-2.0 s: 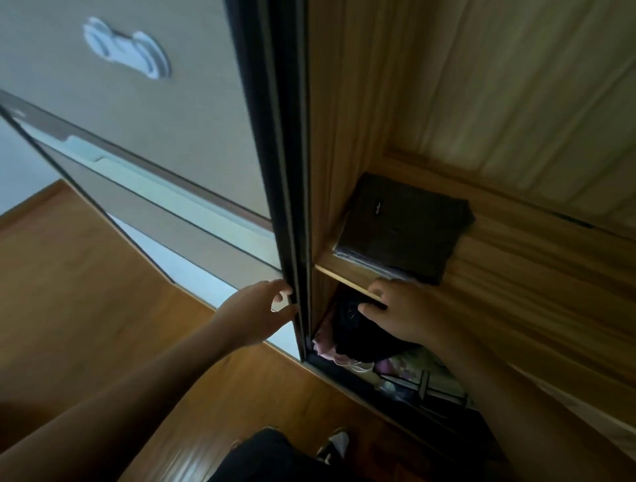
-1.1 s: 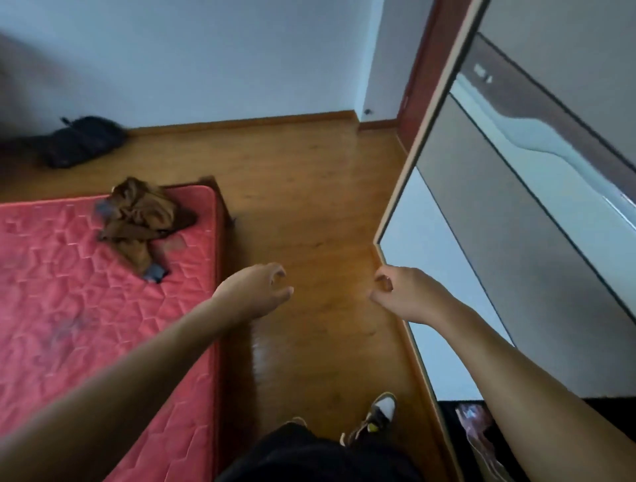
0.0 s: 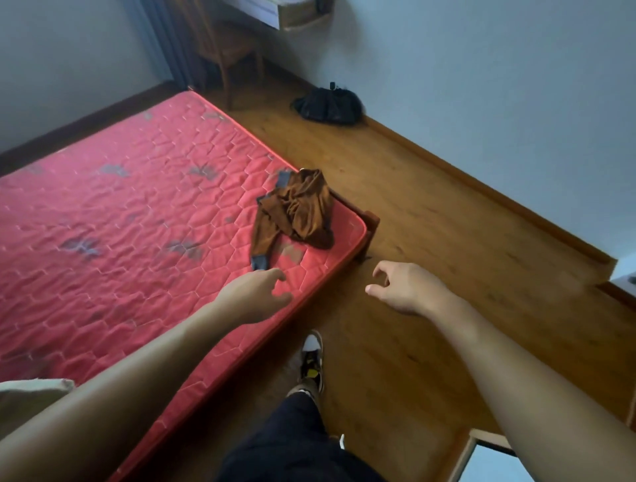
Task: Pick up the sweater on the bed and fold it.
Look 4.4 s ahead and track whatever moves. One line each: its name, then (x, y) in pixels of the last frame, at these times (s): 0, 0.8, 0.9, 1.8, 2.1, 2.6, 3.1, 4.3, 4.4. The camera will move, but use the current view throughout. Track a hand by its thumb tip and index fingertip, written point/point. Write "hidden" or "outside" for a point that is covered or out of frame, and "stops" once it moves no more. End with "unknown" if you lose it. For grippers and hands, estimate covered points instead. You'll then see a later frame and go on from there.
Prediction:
brown sweater with blue-gray trim: (297, 212) (297, 212) (297, 212) (297, 212) (305, 211) (291, 194) (251, 155) (148, 100) (132, 97)
left hand: (292, 293)/(285, 277) (285, 183)/(275, 187) (287, 182)/(278, 186) (304, 202)/(296, 195) (306, 208)/(298, 191) (300, 186)/(288, 169) (218, 100)/(211, 92) outside outside
right hand: (365, 286)/(375, 274) (332, 161)/(336, 161) (331, 157)/(334, 158) (320, 179)/(308, 176) (322, 191)/(318, 194) (295, 163)/(293, 163) (234, 90)/(237, 82) (171, 19)/outside (148, 38)/(147, 21)

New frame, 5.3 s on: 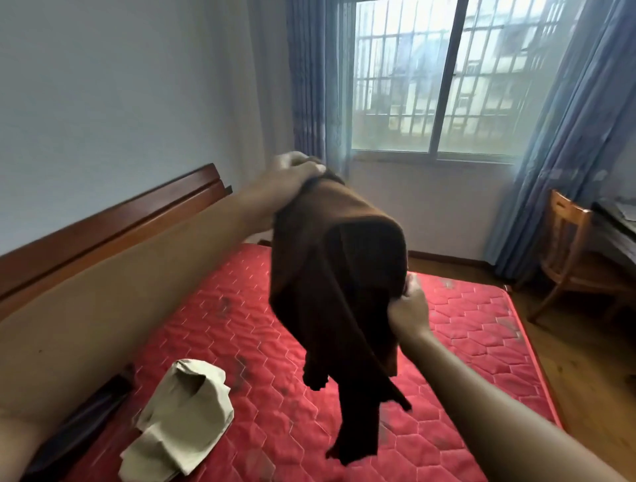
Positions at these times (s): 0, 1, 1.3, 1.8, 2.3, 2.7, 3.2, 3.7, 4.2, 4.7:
brown sweater with blue-gray trim: (341, 293) (422, 367) (429, 360) (422, 334) (454, 370) (440, 366) (413, 357) (441, 396) (412, 423) (388, 398)
left hand: (321, 169)/(322, 171) (405, 242)/(411, 235) (466, 219)/(472, 214) (439, 211)/(433, 213) (377, 212)/(362, 217) (365, 226)/(349, 231) (338, 290)/(325, 280) (355, 287)/(355, 300) (335, 336)/(339, 325) (334, 344)/(344, 348)
right hand: (391, 287)/(388, 285) (447, 273)/(461, 270) (404, 360)/(424, 316) (500, 307)/(502, 294) (515, 284)/(522, 235) (502, 301)/(499, 260) (537, 286)/(530, 286) (541, 280)/(548, 283) (488, 363)/(479, 367) (445, 366)/(434, 355)

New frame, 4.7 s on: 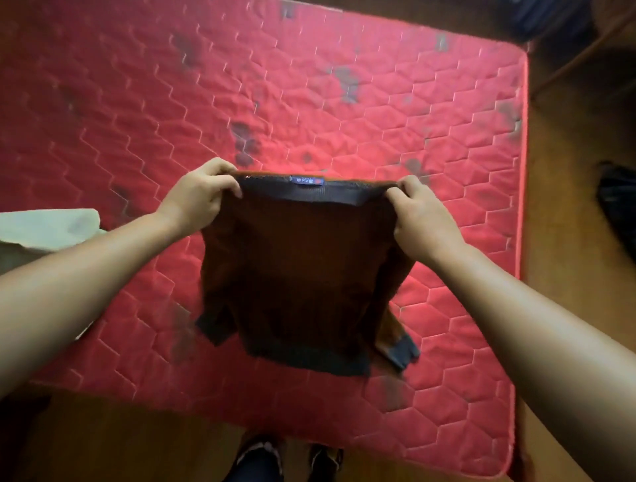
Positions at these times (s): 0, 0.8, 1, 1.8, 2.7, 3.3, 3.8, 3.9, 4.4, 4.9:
brown sweater with blue-gray trim: (308, 273) (314, 256) (313, 257) (316, 258) (313, 262) (316, 261) (314, 253) stops
left hand: (214, 194)/(233, 199) (271, 265)/(265, 241) (268, 262)/(260, 237) (266, 288)/(253, 265) (233, 320)/(220, 307) (295, 252)/(290, 238) (288, 223)/(281, 199) (287, 219)/(280, 199) (277, 213)/(273, 191) (294, 236)/(289, 217)
right hand: (409, 223)/(393, 203) (368, 264)/(370, 253) (374, 267)/(376, 251) (379, 281)/(380, 293) (375, 344)/(383, 327) (342, 267)/(353, 251) (335, 232)/(350, 204) (342, 223)/(356, 201) (340, 229)/(353, 201) (355, 257)/(368, 237)

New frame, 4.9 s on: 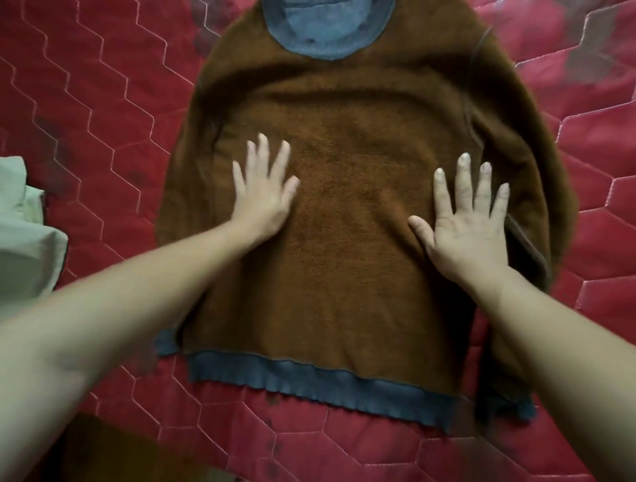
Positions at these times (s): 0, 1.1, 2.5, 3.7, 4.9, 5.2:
brown sweater with blue-gray trim: (338, 209) (332, 221) (339, 216) (337, 215) (339, 225) (330, 220)
left hand: (296, 180)/(286, 144) (405, 282)/(415, 290) (381, 201)/(387, 221) (399, 61)/(400, 63) (341, 321)/(336, 305) (243, 300)/(241, 278)
right hand: (414, 216)/(445, 173) (399, 364)/(416, 351) (352, 218)/(377, 162) (473, 182)/(483, 135) (365, 363)/(384, 353) (352, 344)/(355, 310)

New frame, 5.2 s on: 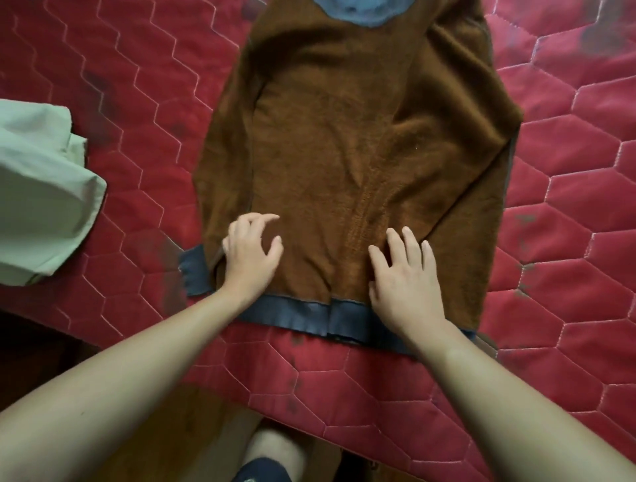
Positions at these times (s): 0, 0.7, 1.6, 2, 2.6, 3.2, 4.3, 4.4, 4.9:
brown sweater with blue-gray trim: (363, 169) (328, 155) (300, 160) (338, 166) (343, 159) (342, 153) (353, 154) (351, 157) (365, 174)
left hand: (277, 239)/(276, 219) (224, 215)/(196, 201) (202, 236)/(174, 222) (283, 262)/(285, 248) (244, 134)/(241, 102) (236, 124)/(231, 111) (232, 127)/(226, 111) (221, 126)/(217, 109) (297, 164)/(284, 127)
right hand: (377, 285)/(380, 255) (251, 155)/(243, 142) (242, 130)/(242, 124) (305, 162)/(313, 162) (278, 105)/(260, 93) (272, 48)/(259, 39) (287, 38)/outside (302, 76)/(317, 35) (352, 214)/(380, 179)

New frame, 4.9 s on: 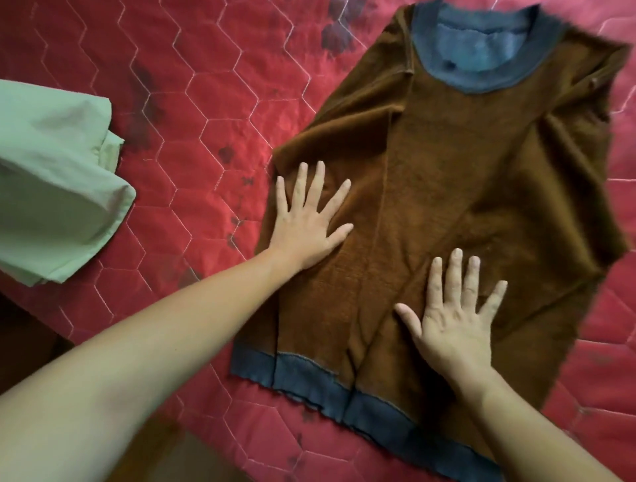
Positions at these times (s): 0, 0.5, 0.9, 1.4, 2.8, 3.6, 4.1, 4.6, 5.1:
brown sweater with blue-gray trim: (422, 244) (422, 244) (422, 244) (414, 238) (428, 202) (443, 164) (382, 319) (381, 318) (379, 330)
left hand: (349, 226)/(344, 182) (341, 270)/(335, 221) (325, 358)/(326, 310) (314, 383)/(324, 335) (310, 197)/(336, 186) (331, 228)/(362, 192) (287, 400)/(304, 351) (363, 285)/(373, 232) (325, 293)/(339, 282)
right hand: (400, 300)/(438, 264) (426, 323)/(455, 274) (380, 413)/(398, 361) (392, 452)/(412, 390) (564, 299)/(548, 273) (500, 281)/(482, 243) (429, 468)/(416, 415) (451, 330)/(474, 275) (443, 346)/(441, 333)

